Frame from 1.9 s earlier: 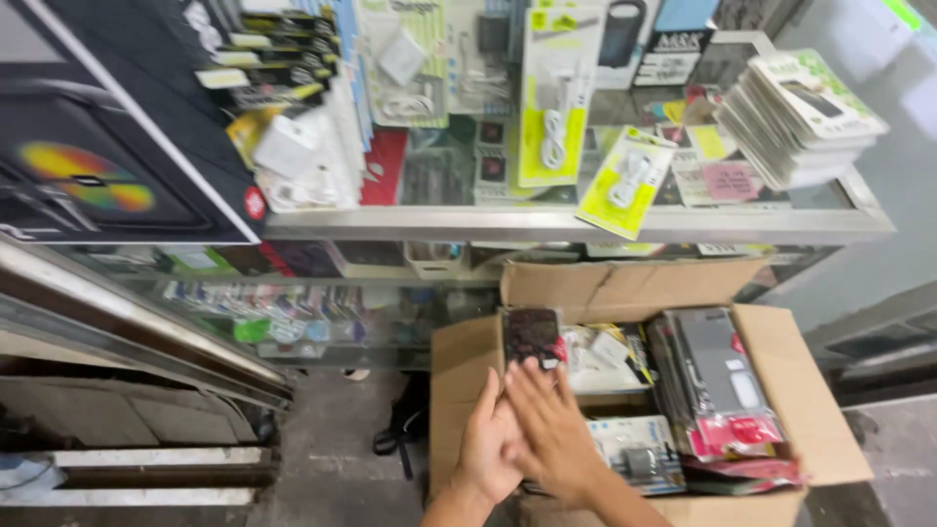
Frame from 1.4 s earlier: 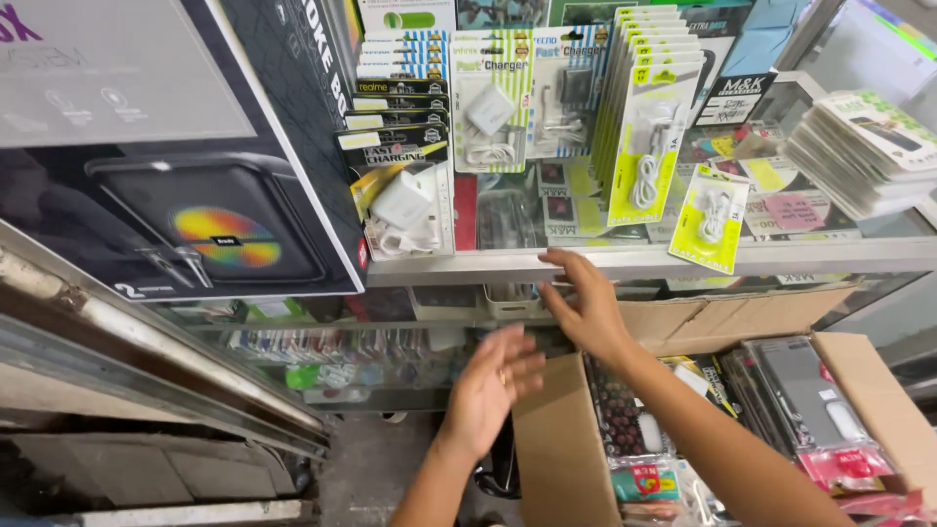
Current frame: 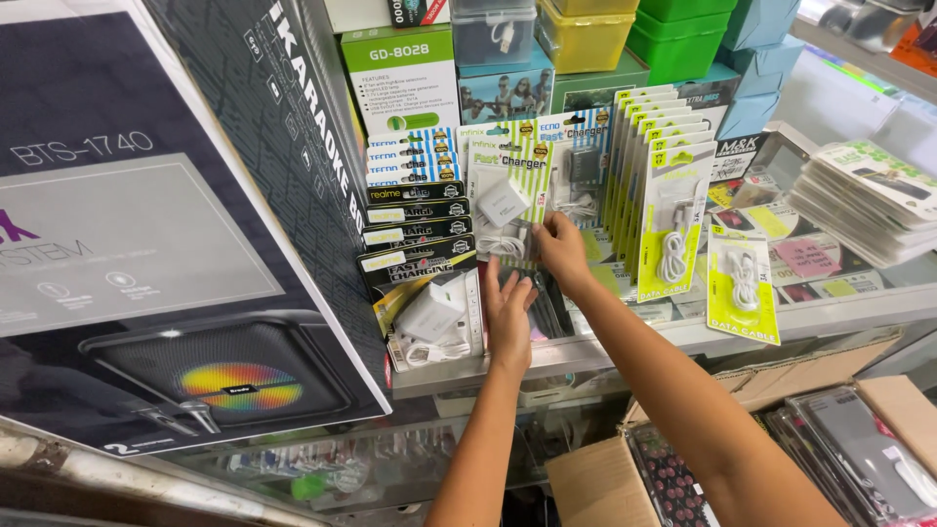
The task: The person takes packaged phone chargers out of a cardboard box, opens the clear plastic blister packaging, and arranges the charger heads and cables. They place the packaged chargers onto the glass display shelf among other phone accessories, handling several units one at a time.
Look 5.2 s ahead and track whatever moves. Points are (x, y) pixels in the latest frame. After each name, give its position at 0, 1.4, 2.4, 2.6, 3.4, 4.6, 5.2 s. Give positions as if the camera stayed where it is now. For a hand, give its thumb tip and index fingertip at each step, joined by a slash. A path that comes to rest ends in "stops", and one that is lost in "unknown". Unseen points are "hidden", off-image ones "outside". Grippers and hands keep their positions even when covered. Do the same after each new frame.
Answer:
green-striped Fast Charger backing card: (507, 190) (754, 461) outside outside hidden outside (688, 513)
clear plastic blister tray: (502, 217) (758, 510) hidden hidden outside outside outside
white charger head: (499, 203) (749, 479) hidden hidden outside outside outside
coiled white USB cable: (502, 246) (722, 526) hidden hidden outside outside outside
left hand: (525, 282)/(495, 257) (694, 519)/(694, 459) outside outside outside outside outside/(610, 497)
right hand: (535, 225)/(534, 227) (790, 504)/(724, 457) outside outside outside outside outside

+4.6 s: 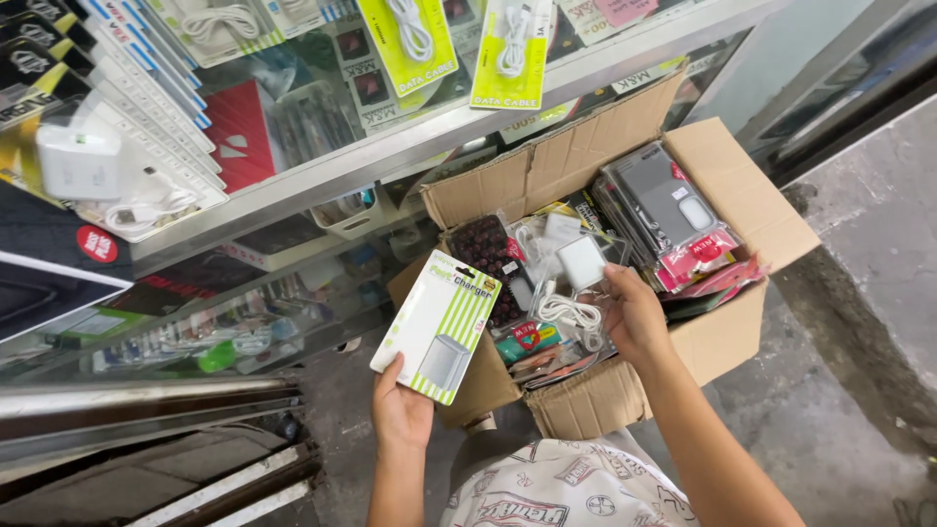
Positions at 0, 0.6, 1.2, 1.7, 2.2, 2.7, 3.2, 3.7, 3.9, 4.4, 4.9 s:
green-striped Fast Charger backing card: (435, 326) (493, 279) (513, 270) (505, 270) stops
clear plastic blister tray: (574, 288) (607, 312) (603, 313) (566, 330) (577, 353) (574, 351) (576, 356) (571, 356) (569, 357) (568, 352) (569, 344)
white charger head: (583, 263) (620, 289) (621, 290) (581, 311) (597, 320) (597, 324) (598, 332) (596, 331) (594, 335) (607, 343) (689, 342)
coiled white USB cable: (568, 313) (594, 338) (583, 338) (544, 359) (557, 370) (556, 372) (557, 377) (553, 376) stops
left hand: (397, 355)/(399, 335) (461, 302)/(433, 284) (506, 305)/(495, 282) (541, 345)/(555, 290) (553, 361)/(566, 303) (551, 364)/(567, 308) (554, 367)/(567, 310) (551, 369)/(552, 306) (550, 371)/(554, 309) (551, 364)/(561, 316) (541, 359)/(553, 316)
right hand: (613, 268)/(600, 269) (653, 300)/(635, 295) (646, 312)/(635, 297) (633, 322)/(620, 299) (594, 346)/(583, 312) (600, 366)/(596, 326) (649, 321)/(662, 286) (584, 372)/(623, 302) (581, 374)/(610, 313) (587, 367)/(625, 339) (732, 347)/(673, 297)

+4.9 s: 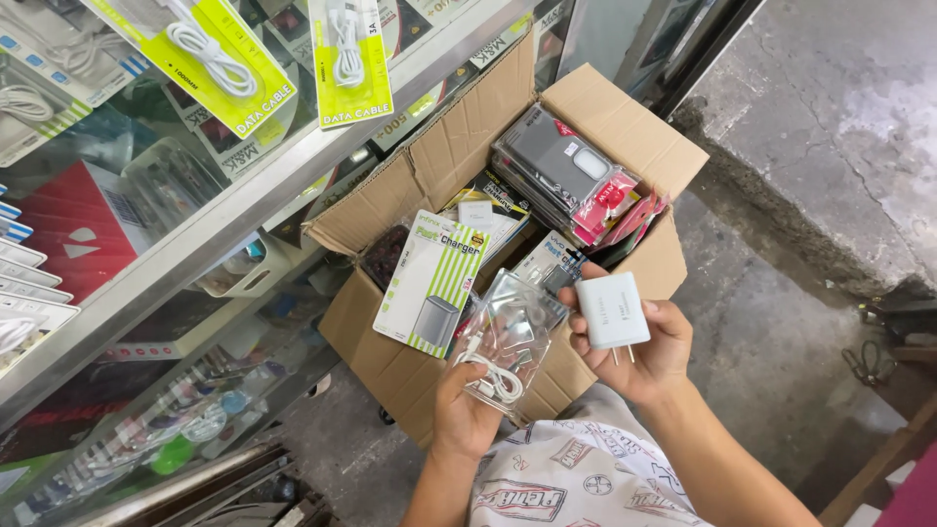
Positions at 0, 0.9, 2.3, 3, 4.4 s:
clear plastic blister tray: (507, 341) (510, 353) (514, 352) (510, 355) (449, 408)
white charger head: (612, 310) (584, 344) (585, 286) (537, 320) (463, 386)
coiled white USB cable: (492, 378) (498, 382) (497, 386) (492, 386) (428, 441)
left hand: (481, 367)/(485, 317) (487, 368)/(497, 319) (485, 373)/(498, 324) (479, 374)/(489, 323) (361, 402)/(441, 360)
right hand: (651, 304)/(587, 269) (624, 333)/(567, 309) (619, 274)/(582, 279) (555, 323)/(543, 289) (468, 382)/(456, 327)

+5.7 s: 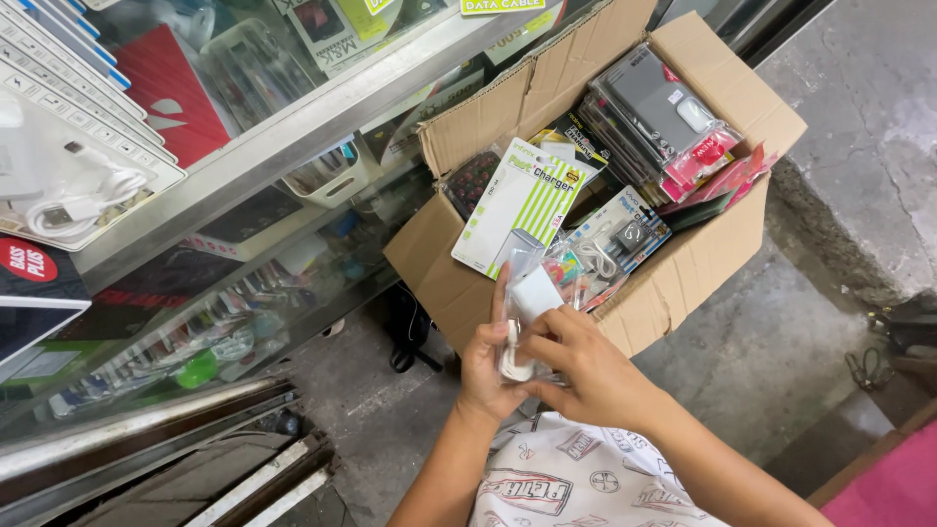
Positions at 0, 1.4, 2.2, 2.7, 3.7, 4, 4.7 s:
clear plastic blister tray: (527, 325) (597, 312) (617, 288) (623, 288) (617, 283) (623, 284) (616, 275)
white charger head: (534, 296) (591, 275) (615, 260) (618, 258) (619, 258) (626, 260) (618, 250)
coiled white USB cable: (514, 354) (621, 292) (667, 281) (656, 272) (607, 310) (599, 317) (611, 318)
left hand: (499, 326)/(512, 260) (553, 307)/(570, 253) (576, 289)/(586, 231) (580, 289)/(588, 230) (584, 296)/(581, 232) (607, 314)/(589, 231) (594, 301)/(587, 218)
right hand: (531, 390)/(523, 364) (658, 276)/(622, 262) (666, 302)/(675, 291) (660, 301)/(672, 278) (620, 341)/(610, 299) (621, 336)/(614, 312) (651, 321)/(646, 303)

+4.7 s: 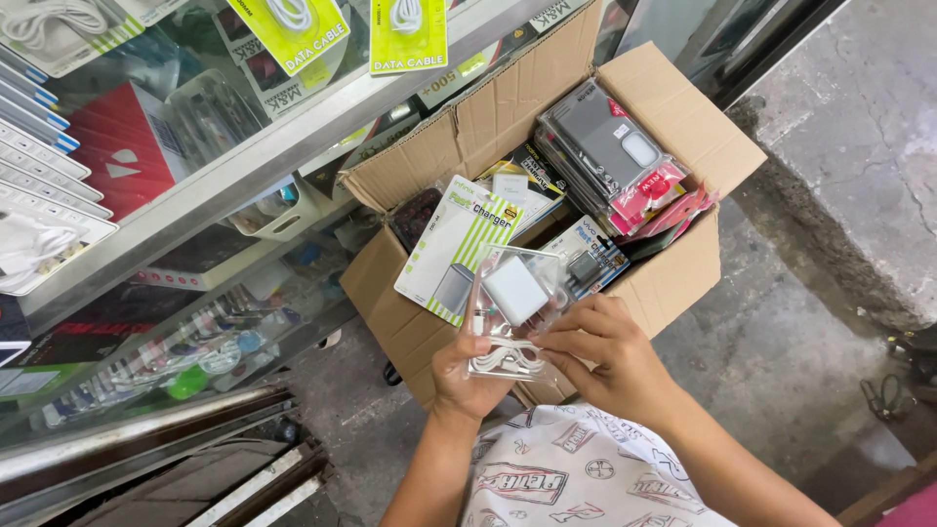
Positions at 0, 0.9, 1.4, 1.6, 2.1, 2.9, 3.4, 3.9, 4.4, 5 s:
clear plastic blister tray: (514, 315) (542, 329) (540, 327) (544, 326) (550, 358) (550, 348) (555, 349) (543, 349) (519, 321) (488, 340)
white charger head: (515, 290) (540, 295) (540, 290) (543, 289) (547, 298) (556, 316) (560, 323) (553, 330) (536, 304) (510, 336)
coiled white USB cable: (507, 357) (516, 369) (528, 368) (532, 367) (542, 378) (542, 382) (546, 381) (525, 385) (491, 347) (447, 347)
left hand: (481, 344)/(495, 256) (490, 377)/(517, 274) (511, 363)/(517, 294) (519, 358)/(517, 300) (522, 362)/(529, 309) (521, 355)/(530, 315) (528, 357)/(537, 317) (513, 356)/(524, 315) (481, 360)/(478, 307) (423, 356)/(451, 320)
right hand: (547, 360)/(540, 343) (515, 353)/(516, 325) (522, 346)/(522, 328) (524, 343)/(529, 326) (531, 345)/(538, 320) (549, 335)/(563, 276) (536, 350)/(557, 276) (570, 321)/(570, 278) (585, 304)/(580, 279) (576, 407)/(574, 332)

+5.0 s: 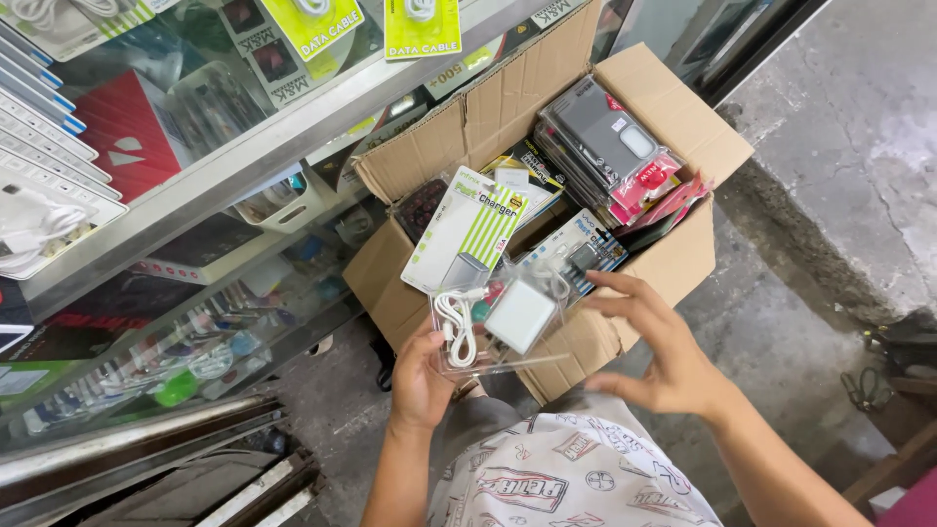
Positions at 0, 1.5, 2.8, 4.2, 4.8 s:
green-striped Fast Charger backing card: (464, 237) (466, 246) (480, 264) (505, 288) (505, 286)
clear plastic blister tray: (498, 319) (568, 287) (582, 299) (599, 275) (614, 264)
white charger head: (520, 315) (589, 301) (608, 311) (626, 272) (645, 262)
coiled white USB cable: (457, 326) (552, 270) (531, 276) (560, 282) (578, 277)
left hand: (434, 335)/(460, 301) (433, 297)/(414, 294) (406, 284)/(437, 261) (407, 274)/(444, 243) (406, 267)/(446, 239)
right hand: (590, 375)/(587, 301) (609, 336)/(554, 316) (632, 343)/(570, 275) (648, 288)/(608, 256) (667, 275)/(634, 244)

